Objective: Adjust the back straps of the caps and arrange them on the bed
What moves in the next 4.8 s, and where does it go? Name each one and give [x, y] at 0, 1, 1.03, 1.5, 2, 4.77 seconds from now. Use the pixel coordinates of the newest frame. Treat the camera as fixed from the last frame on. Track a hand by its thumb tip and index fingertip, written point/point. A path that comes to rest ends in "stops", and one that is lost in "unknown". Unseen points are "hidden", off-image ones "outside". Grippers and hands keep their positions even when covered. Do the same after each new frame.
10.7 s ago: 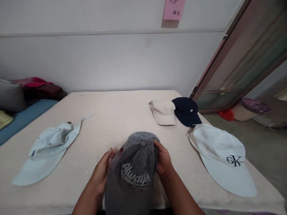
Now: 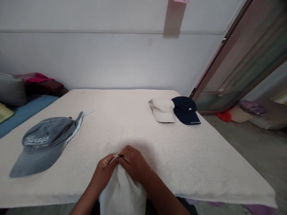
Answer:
white CK cap: [122, 192] [120, 186] [118, 186] [102, 178] [103, 174] hidden
left hand: [121, 157]/[121, 162] [109, 157]/[111, 155] [107, 157]/[108, 154] [87, 145]/[92, 149] [90, 145]/[98, 142] unknown
right hand: [121, 158]/[121, 160] [125, 151]/[127, 157] [126, 148]/[129, 154] [124, 146]/[119, 156] [122, 152]/[120, 142] [138, 144]/[137, 142]

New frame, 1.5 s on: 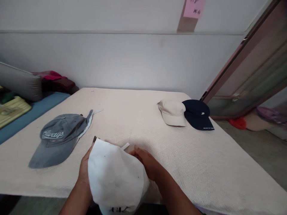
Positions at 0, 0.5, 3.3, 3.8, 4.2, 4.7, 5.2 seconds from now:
white CK cap: [117, 178] [117, 174] hidden [56, 135] stops
beige cap: [172, 112] [172, 112] [172, 112] [172, 112] [173, 111] [149, 129] [140, 141]
left hand: [100, 143]/[105, 148] [102, 143]/[110, 140] unknown
right hand: [136, 147]/[131, 157] [135, 153]/[132, 143] [149, 146]/[148, 144] [179, 146]/[177, 144] [186, 149]/[184, 146] [179, 148]/[177, 145] [160, 139]/[152, 139]

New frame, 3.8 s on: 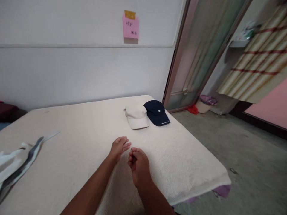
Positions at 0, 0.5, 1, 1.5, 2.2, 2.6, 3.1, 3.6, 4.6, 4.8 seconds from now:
beige cap: [136, 116] [137, 116] [114, 140] [100, 159] [98, 191] [77, 214] outside [81, 213] outside outside
left hand: [128, 138]/[127, 139] [139, 125]/[139, 124] [101, 164]/[99, 158] [79, 196]/[78, 191] [56, 189]/[64, 187] [38, 206]/[43, 199] [22, 212]/[28, 209] [59, 185]/[64, 183] [87, 178]/[92, 178] [89, 180]/[93, 184]
right hand: [133, 152]/[133, 150] [140, 153]/[139, 150] [136, 153]/[135, 151] [116, 151]/[111, 153] [105, 164]/[103, 163] [96, 178]/[93, 174] [94, 197]/[93, 192] [99, 170]/[100, 173] [89, 180]/[85, 174] [92, 174]/[90, 178]

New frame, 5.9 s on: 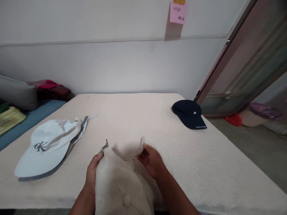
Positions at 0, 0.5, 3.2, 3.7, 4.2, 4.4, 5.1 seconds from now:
beige cap: [123, 184] [117, 180] [80, 129] stops
navy cap: [189, 113] [189, 113] [189, 113] [189, 113] [189, 113] [189, 113] [182, 122]
left hand: [104, 154]/[108, 156] [105, 146]/[112, 151] [110, 156]/[106, 157] [160, 143]/[162, 143] [198, 127]/[198, 126] [199, 124]/[199, 123] unknown
right hand: [143, 144]/[141, 148] [134, 152]/[129, 154] [140, 150]/[138, 150] [181, 148]/[179, 145] [211, 151]/[208, 150] [215, 153]/[213, 151] [196, 151]/[195, 150]

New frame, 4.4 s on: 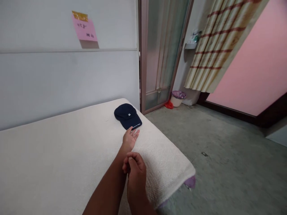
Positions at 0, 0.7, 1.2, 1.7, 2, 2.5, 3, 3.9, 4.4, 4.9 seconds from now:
navy cap: [128, 116] [115, 131] [97, 152] [95, 151] [58, 163] [59, 189] [49, 199] outside outside outside
right hand: [129, 158]/[127, 157] [113, 166]/[112, 166] [108, 163]/[110, 160] [104, 165]/[105, 162] [98, 164]/[97, 165] [96, 155]/[91, 155] [86, 164]/[86, 163] outside outside [45, 207]/[42, 206]

